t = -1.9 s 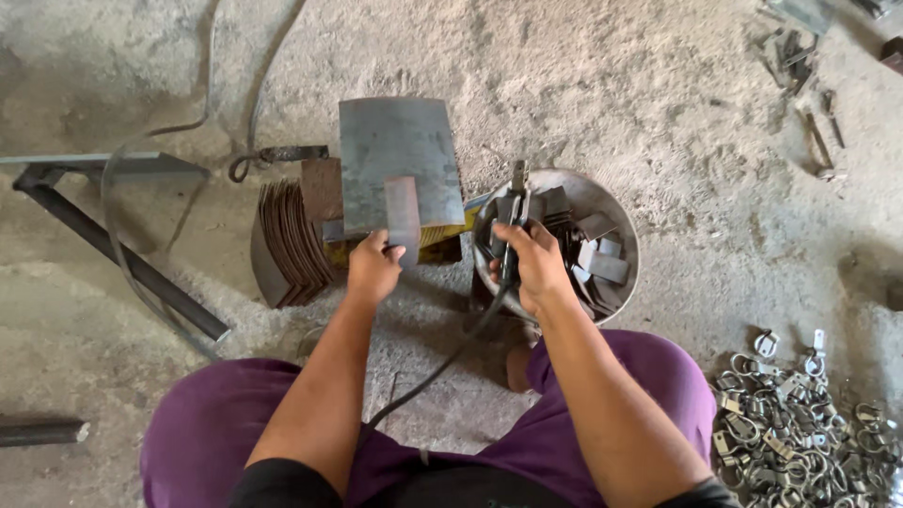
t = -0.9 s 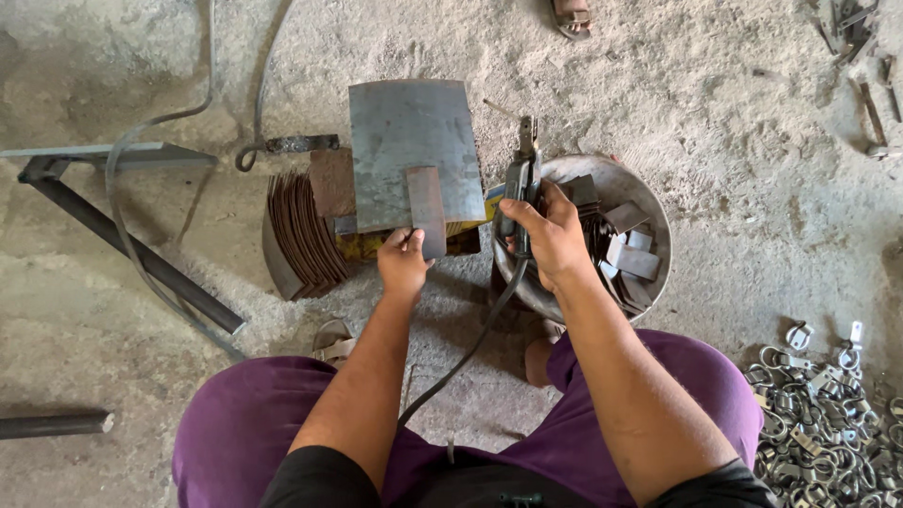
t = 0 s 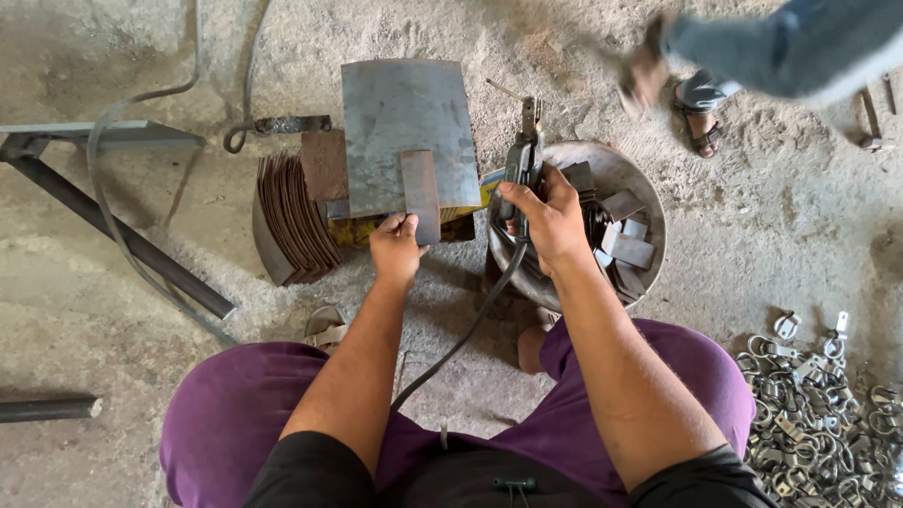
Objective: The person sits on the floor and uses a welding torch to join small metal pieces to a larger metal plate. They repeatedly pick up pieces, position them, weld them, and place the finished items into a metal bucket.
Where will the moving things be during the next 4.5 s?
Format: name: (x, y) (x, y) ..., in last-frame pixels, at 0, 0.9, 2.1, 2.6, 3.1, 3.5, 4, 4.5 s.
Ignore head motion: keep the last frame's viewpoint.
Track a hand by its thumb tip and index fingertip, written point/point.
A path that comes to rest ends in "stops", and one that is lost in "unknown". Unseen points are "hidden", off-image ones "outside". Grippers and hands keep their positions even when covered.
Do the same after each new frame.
black welding electrode holder: (523, 162) (526, 164) (525, 165) (525, 166) (504, 190) (503, 194) (508, 187) (512, 156)
right hand: (505, 185)/(515, 168) (506, 187)/(516, 171) (509, 186)/(517, 176) (509, 187)/(518, 178) (485, 212)/(504, 207) (483, 216)/(505, 196) (486, 210)/(526, 167) (485, 186)/(531, 132)

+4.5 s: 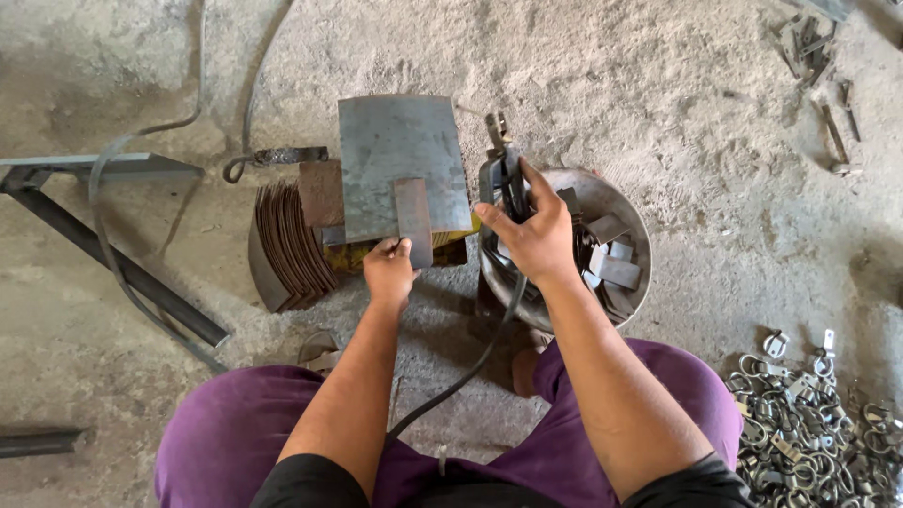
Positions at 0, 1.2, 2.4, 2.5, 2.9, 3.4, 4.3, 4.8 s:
black welding electrode holder: (504, 181) (489, 218) (455, 236) (458, 236) (466, 228) stops
right hand: (478, 209)/(520, 159) (470, 236)/(500, 208) (440, 268)/(465, 210) (444, 259)/(475, 210) (446, 254)/(478, 210) (448, 265)/(472, 210) stops

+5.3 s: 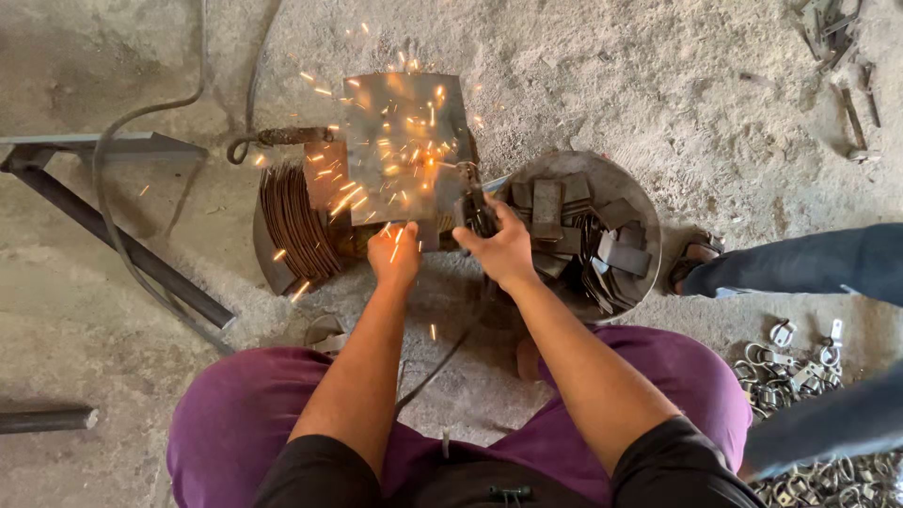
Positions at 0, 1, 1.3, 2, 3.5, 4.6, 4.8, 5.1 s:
black welding electrode holder: (476, 210) (466, 213) (466, 215) (467, 207) (467, 210) (416, 261) (417, 259) (421, 254)
small rectangular metal strip: (419, 205) (417, 203) (417, 202) (417, 199) (417, 201) (437, 191) stops
left hand: (412, 222)/(408, 229) (412, 219)/(412, 236) (411, 223)/(412, 232) (411, 215)/(412, 227) (410, 217)/(411, 231) (433, 238)/(420, 256) (433, 238)/(423, 254) (429, 248)/(420, 258)
right hand: (457, 231)/(486, 193) (450, 241)/(480, 189) (447, 241)/(479, 192) (451, 233)/(481, 193) (449, 235)/(480, 191) (426, 291)/(415, 252) (427, 286)/(419, 249) (428, 276)/(422, 242)

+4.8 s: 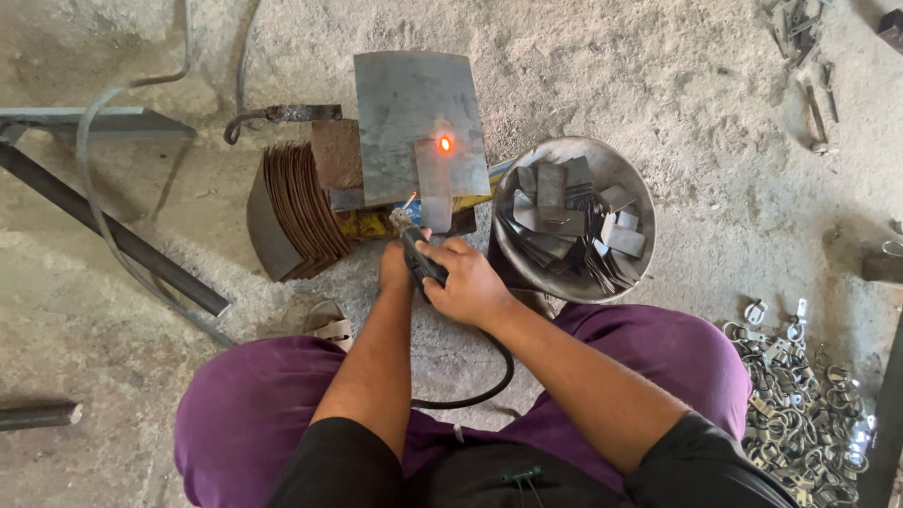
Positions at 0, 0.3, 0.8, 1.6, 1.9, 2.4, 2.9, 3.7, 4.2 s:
black welding electrode holder: (419, 254) (422, 249) (424, 252) (420, 248) (421, 248) (423, 246) (420, 244) (484, 220) (467, 224)
left hand: (428, 233)/(416, 249) (423, 242)/(412, 253) (418, 246)/(414, 252) (412, 251)/(409, 254) (406, 241)/(405, 248) (397, 245)/(398, 247) (398, 238)/(392, 240) (420, 273)/(416, 226) (421, 274)/(414, 226)
right hand: (429, 282)/(422, 244) (430, 272)/(424, 237) (428, 271)/(423, 235) (422, 267)/(421, 228) (420, 261)/(420, 224) (426, 263)/(425, 221) (431, 263)/(428, 228) (465, 240)/(484, 207) (450, 252)/(477, 211)

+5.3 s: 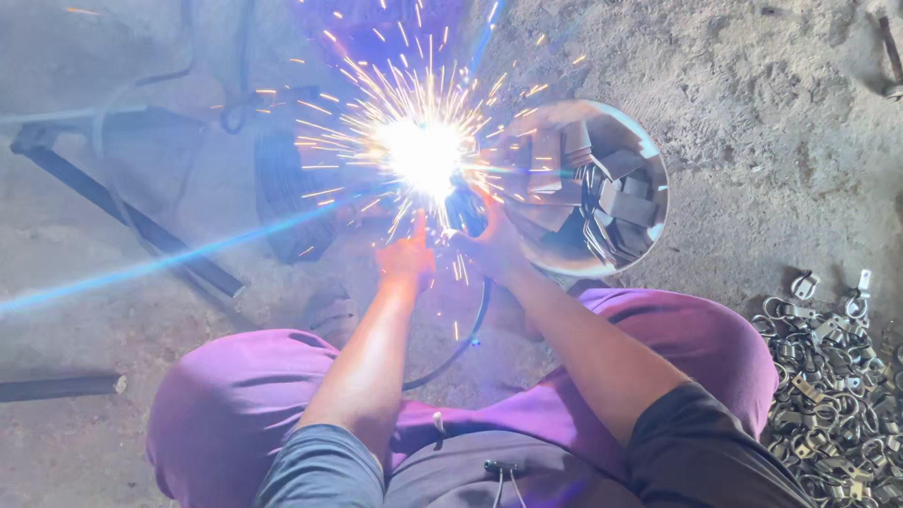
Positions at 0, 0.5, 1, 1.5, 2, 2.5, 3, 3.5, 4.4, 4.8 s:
black welding electrode holder: (464, 207) (465, 209) (465, 209) (464, 211) (483, 193) (481, 194) (482, 196) (480, 192) (486, 196) (430, 217)
long thin welding rod: hidden hidden hidden hidden hidden hidden hidden (378, 274) (175, 280) (237, 191)
left hand: (425, 255)/(417, 209) (429, 257)/(420, 212) (427, 253)/(421, 210) (428, 254)/(419, 211) (412, 264)/(409, 257) (402, 251)/(389, 219) (407, 235)/(404, 235) (334, 320)/(329, 315) (26, 212)/(64, 216) (133, 140)/(149, 136)
right hand: (452, 237)/(477, 187) (453, 240)/(475, 195) (454, 242)/(471, 192) (449, 241)/(472, 191) (466, 215)/(487, 174) (470, 227)/(489, 175) (470, 226)/(493, 175) (470, 216)/(482, 179) (481, 200)/(482, 184) (437, 246)/(439, 198)

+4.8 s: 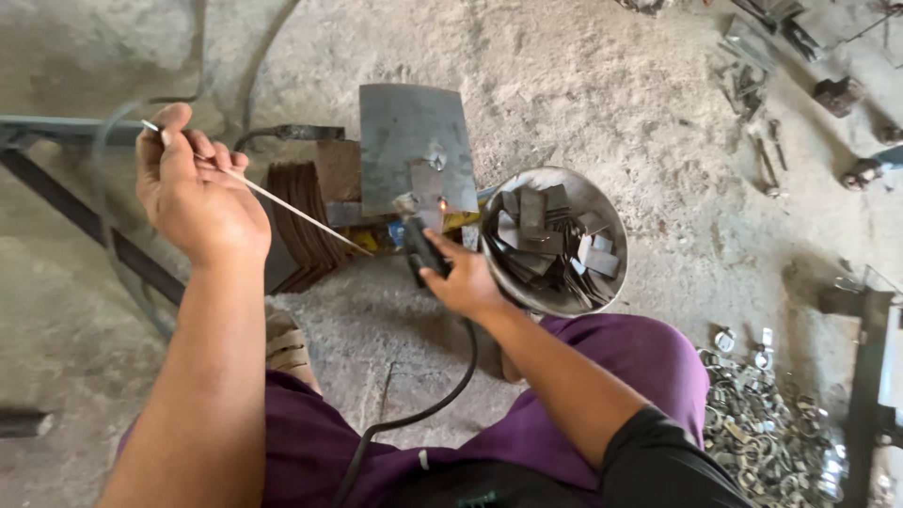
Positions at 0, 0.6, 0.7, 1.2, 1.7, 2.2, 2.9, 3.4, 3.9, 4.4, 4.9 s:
black welding electrode holder: (420, 244) (417, 234) (418, 234) (420, 237) (422, 230) (424, 230) (459, 245) (475, 262) (522, 235) stops
long thin welding rod: (257, 188) (247, 173) (241, 172) (238, 170) (237, 172) (244, 176) (259, 178) (281, 176) (325, 150) (369, 237) (377, 256)
left hand: (165, 119)/(183, 118) (194, 113)/(214, 109) (194, 109)/(214, 115) (188, 114)/(209, 110) (186, 117)/(216, 119) (202, 116)/(224, 118) (227, 101)/(252, 103) (256, 90)/(282, 93) (332, 112)/(342, 72) (451, 226)/(470, 209) (466, 235)/(478, 219)
right hand: (425, 272)/(431, 227) (409, 251)/(419, 217) (410, 247)/(417, 213) (411, 248)/(422, 214) (413, 244)/(424, 206) (426, 250)/(431, 222) (460, 245)/(452, 230) (475, 282)/(484, 247) (515, 259)/(530, 221) (503, 267)/(513, 247) (507, 267)/(518, 243)

